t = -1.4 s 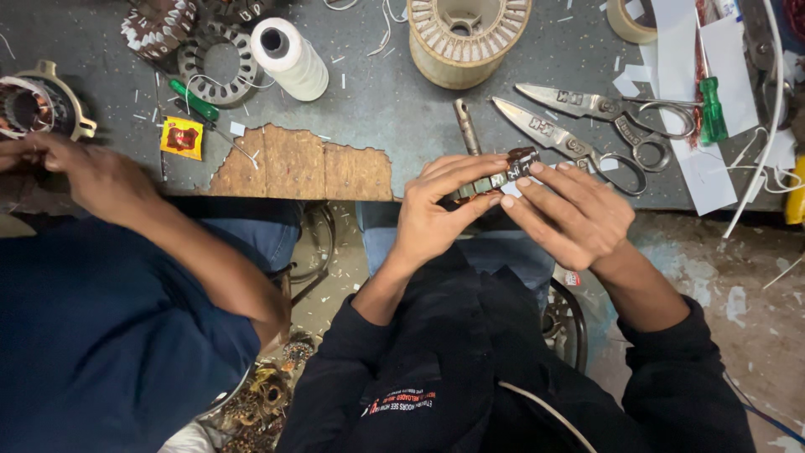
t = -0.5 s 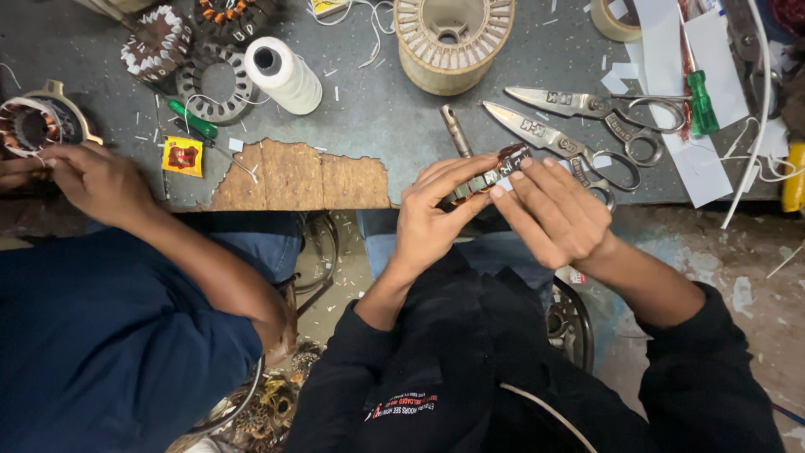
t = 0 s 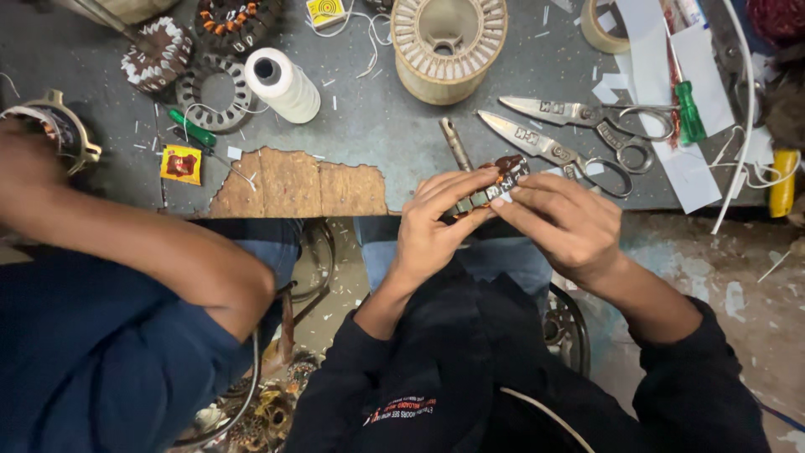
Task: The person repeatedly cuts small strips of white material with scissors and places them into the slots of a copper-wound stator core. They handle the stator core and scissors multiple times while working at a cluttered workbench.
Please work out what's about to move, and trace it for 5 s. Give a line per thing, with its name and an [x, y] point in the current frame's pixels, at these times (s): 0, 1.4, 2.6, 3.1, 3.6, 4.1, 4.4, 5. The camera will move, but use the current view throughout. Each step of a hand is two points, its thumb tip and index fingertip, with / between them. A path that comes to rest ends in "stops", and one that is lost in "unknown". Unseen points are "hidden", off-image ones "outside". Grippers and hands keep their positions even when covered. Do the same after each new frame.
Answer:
copper-wound stator core with shaft: [487, 190] [480, 199] [474, 199] [467, 171] [464, 178] [453, 151] stops
large steel scissors: [560, 155] [560, 155] [560, 155] [560, 155] [560, 155] [560, 155] [571, 170] [661, 257]
narrow white insulation strip: [591, 169] [591, 169] [591, 169] [591, 169] [591, 169] [591, 169] [591, 169] [560, 166]
small white insulation piece: [504, 198] [493, 212] [483, 225] hidden hidden hidden hidden hidden
left hand: [491, 214]/[489, 176] [484, 221]/[468, 194] [476, 226]/[464, 216] [468, 182]/[447, 136] [472, 189]/[470, 161] [445, 152]/[423, 125] [502, 227]/[513, 192] [511, 196]/[509, 182]
right hand: [514, 214]/[500, 200] [491, 214]/[506, 185] [485, 225]/[502, 208] [502, 165]/[508, 160] [512, 178]/[494, 174] [596, 172]/[583, 143] [593, 208]/[575, 155] [602, 284]/[643, 236]

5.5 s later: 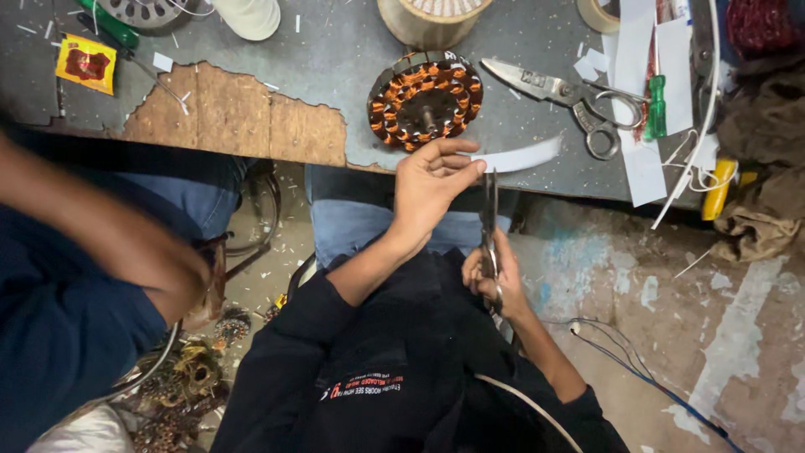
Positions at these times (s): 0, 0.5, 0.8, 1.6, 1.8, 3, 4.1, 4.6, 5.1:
copper-wound stator core with shaft: [425, 102] [425, 102] [425, 102] [425, 102] [425, 102] [425, 102] [441, 144] stops
large steel scissors: [489, 230] [498, 223] [486, 226] [490, 230] [488, 229] [543, 120] stops
small white insulation piece: hidden [483, 166] [479, 162] [479, 162] [479, 164] [519, 189] [452, 154] [456, 157] [460, 155]
left hand: [479, 167]/[476, 146] [482, 164]/[487, 143] [482, 168]/[480, 131] [481, 168]/[478, 134] [480, 169]/[478, 136] [462, 163]/[440, 124] [431, 171]/[434, 124] [442, 165]/[449, 131] [445, 163]/[452, 128]
right hand: [477, 283]/[489, 220] [477, 265]/[495, 210] [465, 274]/[487, 212] [470, 270]/[495, 208] [469, 262]/[493, 208] [525, 184]/[531, 178] [458, 174]/[454, 164] [461, 179]/[451, 165] [465, 170]/[452, 157]

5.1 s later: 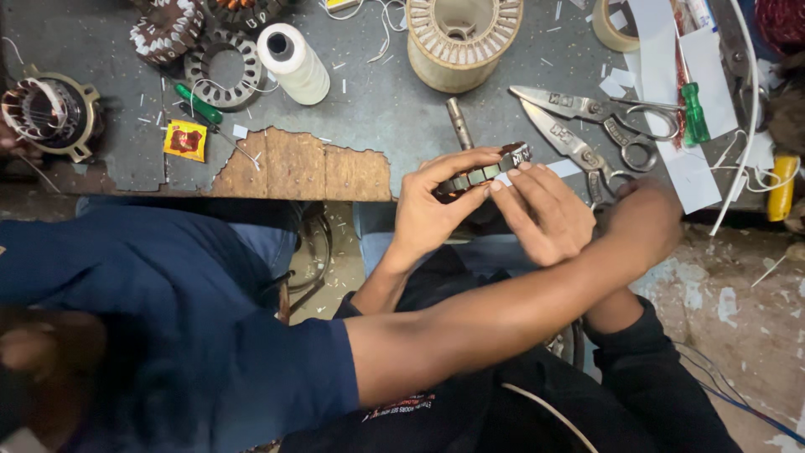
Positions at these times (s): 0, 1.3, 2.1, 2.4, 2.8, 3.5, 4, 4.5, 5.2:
copper-wound stator core with shaft: [483, 174] [484, 172] [457, 135] [457, 135] [457, 135] [457, 135] [457, 135] [457, 135] [466, 141]
large steel scissors: [595, 109] [595, 109] [595, 109] [599, 108] [622, 114] [524, 231] [623, 118] [606, 117] [606, 117]
small white insulation piece: [502, 180] [505, 176] [530, 195] [515, 185] [511, 182] [515, 175] [536, 199] [560, 192] [518, 170]
left hand: [488, 189]/[492, 157] [488, 188]/[491, 149] [514, 199]/[506, 163] [505, 188]/[509, 171] [503, 185]/[506, 167] [515, 178]/[512, 150] [526, 197]/[536, 183] [540, 197]/[547, 175] [462, 142]/[457, 104]
right hand: [508, 193]/[495, 183] [516, 198]/[501, 177] [542, 194]/[552, 180] [641, 159]/[637, 120] [638, 165]/[648, 116] [501, 278]/[527, 222] [606, 177]/[648, 118] [580, 192]/[587, 174] [538, 167]/[549, 153]

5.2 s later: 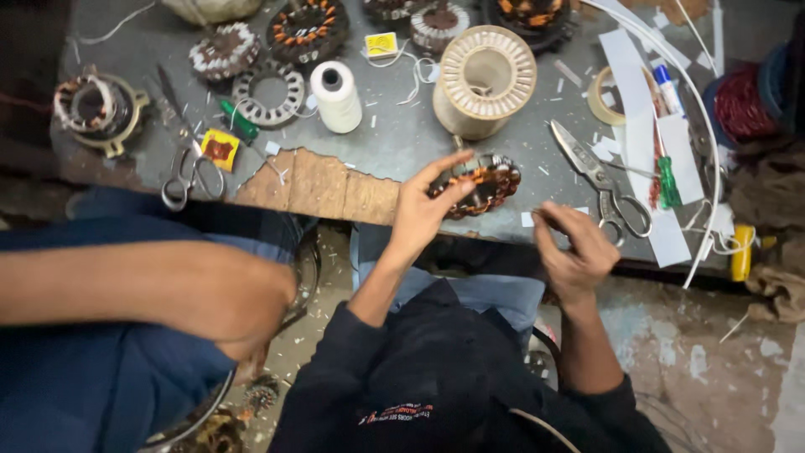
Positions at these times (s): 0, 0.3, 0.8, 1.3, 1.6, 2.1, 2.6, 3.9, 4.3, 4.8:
copper-wound stator core with shaft: [475, 186] [480, 201] [485, 207] [486, 209] [488, 210] [491, 211] [489, 217] [486, 233] stops
small white insulation piece: [522, 216] [505, 203] [503, 214] [502, 214] [505, 215] [507, 216] [508, 220] hidden [491, 251] [490, 259]
left hand: [473, 186]/[471, 153] [481, 217]/[480, 178] [484, 224]/[488, 189] [490, 223]/[493, 194] [492, 223]/[496, 194] [491, 229]/[496, 194] [491, 236]/[497, 199] [496, 259]/[491, 223] [484, 255]/[475, 239] [481, 260]/[474, 250]
right hand: [538, 215]/[550, 203] [503, 211]/[508, 207] [509, 216]/[510, 216] [505, 222]/[503, 221] [505, 222]/[504, 218] [514, 231]/[504, 218] [514, 237]/[503, 220] [491, 250]/[508, 228] [491, 255]/[507, 235] [487, 260]/[504, 249]

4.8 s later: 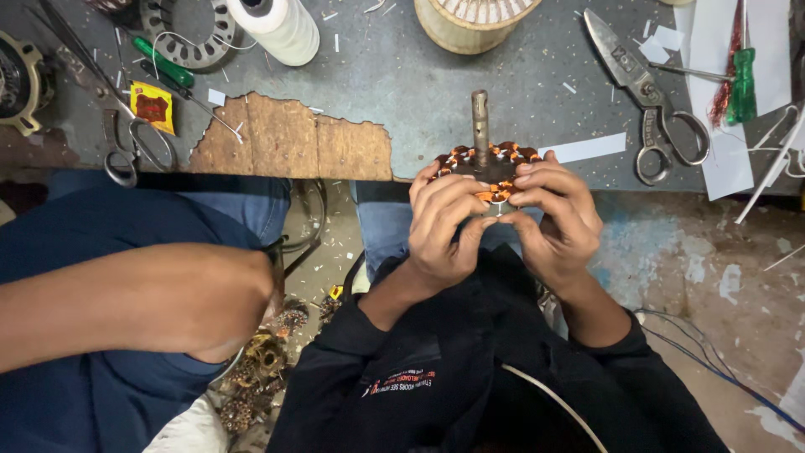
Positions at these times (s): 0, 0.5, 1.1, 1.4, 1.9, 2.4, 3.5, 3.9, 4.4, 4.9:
copper-wound stator core with shaft: [491, 176] [490, 172] [492, 175] [495, 169] [496, 137] [494, 153] [480, 110] stops
large steel scissors: [645, 91] [645, 91] [645, 91] [645, 91] [645, 91] [645, 91] [644, 87] [664, 110] [544, 234] [550, 212]
narrow white insulation strip: [585, 148] [585, 148] [585, 148] [585, 148] [585, 148] [585, 148] [581, 152] [574, 168] [580, 154] [576, 114]
left hand: [488, 211]/[478, 202] [492, 199]/[475, 186] [493, 198]/[480, 191] [493, 182]/[478, 165] [487, 148]/[469, 100] [499, 168]/[499, 133] [519, 185]/[541, 160] [521, 172]/[523, 149] [536, 162]/[531, 131] [544, 157]/[548, 134]
right hand: [495, 208]/[516, 195] [495, 197]/[517, 179] [502, 198]/[518, 185] [499, 174]/[520, 157] [526, 139]/[555, 124] [530, 150]/[523, 150] [655, 154]/[672, 99] [652, 168]/[702, 116] [524, 284]/[543, 220] [526, 248]/[555, 198]

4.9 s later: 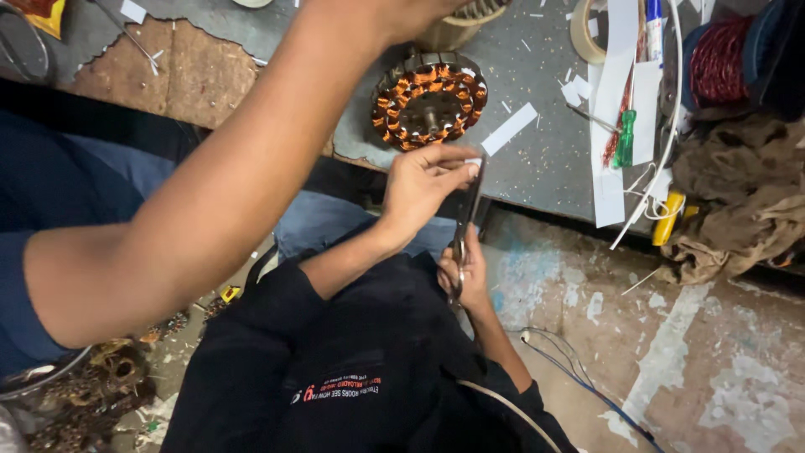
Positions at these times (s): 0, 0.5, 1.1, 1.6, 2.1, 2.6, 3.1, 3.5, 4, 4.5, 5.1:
copper-wound stator core with shaft: [429, 102] [429, 102] [429, 102] [429, 102] [427, 99] [432, 140] [438, 145] [441, 146] [441, 148] [440, 151] [445, 159]
large steel scissors: [465, 226] [463, 225] [539, 167] [538, 123] stops
small white insulation piece: [473, 165] [470, 163] [470, 183] [478, 189] [512, 159] [454, 153] [455, 158] [460, 160] [462, 158] [462, 162] [459, 174]
left hand: [471, 168]/[476, 149] [469, 167]/[469, 135] [471, 183]/[481, 167] [467, 189]/[471, 173] [426, 94]/[428, 50] [428, 165]/[434, 119] [434, 165]/[441, 129] [441, 167]/[447, 131] [436, 165]/[445, 130] [435, 171]/[444, 134] [441, 189]/[449, 149]
right hand: [439, 259]/[469, 216] [439, 273]/[461, 213] [503, 209]/[549, 159] [494, 196]/[504, 171] [510, 166]/[527, 150] [448, 161]/[455, 159] [456, 166]/[459, 162] [459, 178]/[460, 163] [462, 176]/[461, 158] [465, 189]/[460, 166] [463, 188]/[470, 166]

